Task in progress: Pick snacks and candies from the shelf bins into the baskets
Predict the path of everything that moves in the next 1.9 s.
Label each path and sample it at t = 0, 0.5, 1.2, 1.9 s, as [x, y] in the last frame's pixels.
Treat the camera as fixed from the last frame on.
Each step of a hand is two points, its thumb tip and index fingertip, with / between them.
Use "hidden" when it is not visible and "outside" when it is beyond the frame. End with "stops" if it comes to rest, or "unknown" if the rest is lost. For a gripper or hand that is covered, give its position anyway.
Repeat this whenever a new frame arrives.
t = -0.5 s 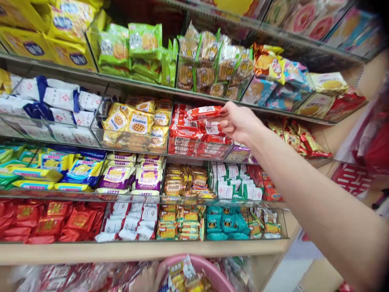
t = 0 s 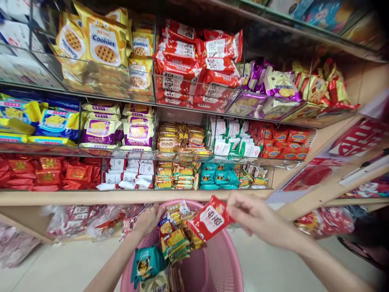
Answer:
red snack packet with white label: [210, 220] [202, 280] [194, 283] [194, 282]
pink plastic basket: [182, 264] [183, 270] stops
right hand: [227, 208]/[236, 217] [208, 272]/[210, 273] [198, 263]/[198, 265] [199, 266]/[201, 268]

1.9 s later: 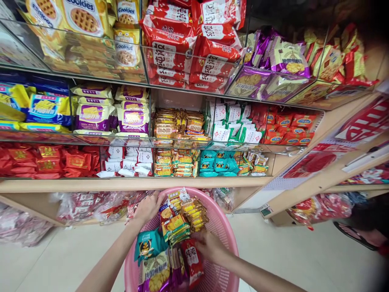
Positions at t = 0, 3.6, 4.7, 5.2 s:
red snack packet with white label: [219, 12] [237, 94] [197, 255] [193, 257]
pink plastic basket: [181, 250] [188, 207] [181, 244] [182, 246]
left hand: [164, 194]/[160, 197] [154, 199]/[165, 190] [158, 198]/[166, 190] [162, 198]/[161, 191]
right hand: [198, 245]/[200, 247] [297, 41]/[301, 54] [207, 247]/[215, 253] [203, 256]/[210, 259]

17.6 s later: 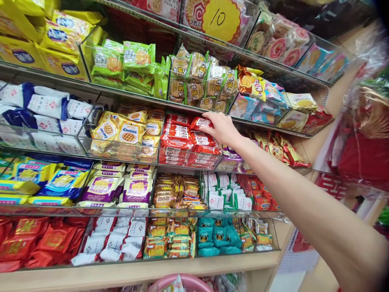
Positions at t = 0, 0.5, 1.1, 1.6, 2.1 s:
red snack packet with white label: [201, 124] [232, 182] outside outside outside
right hand: [200, 127]/[201, 116] [231, 198]/[233, 165] outside outside outside

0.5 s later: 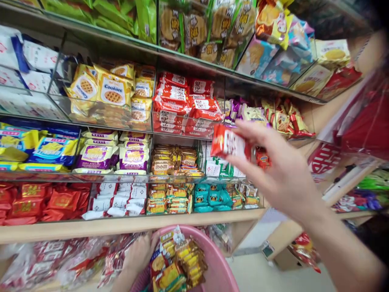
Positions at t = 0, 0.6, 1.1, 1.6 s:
red snack packet with white label: [231, 144] outside outside outside
pink plastic basket: [185, 268] outside outside outside
left hand: [145, 246]/[158, 232] [158, 238]/[152, 236] stops
right hand: [229, 160]/[234, 126] outside/[198, 289] outside/[191, 291] outside/[187, 291]

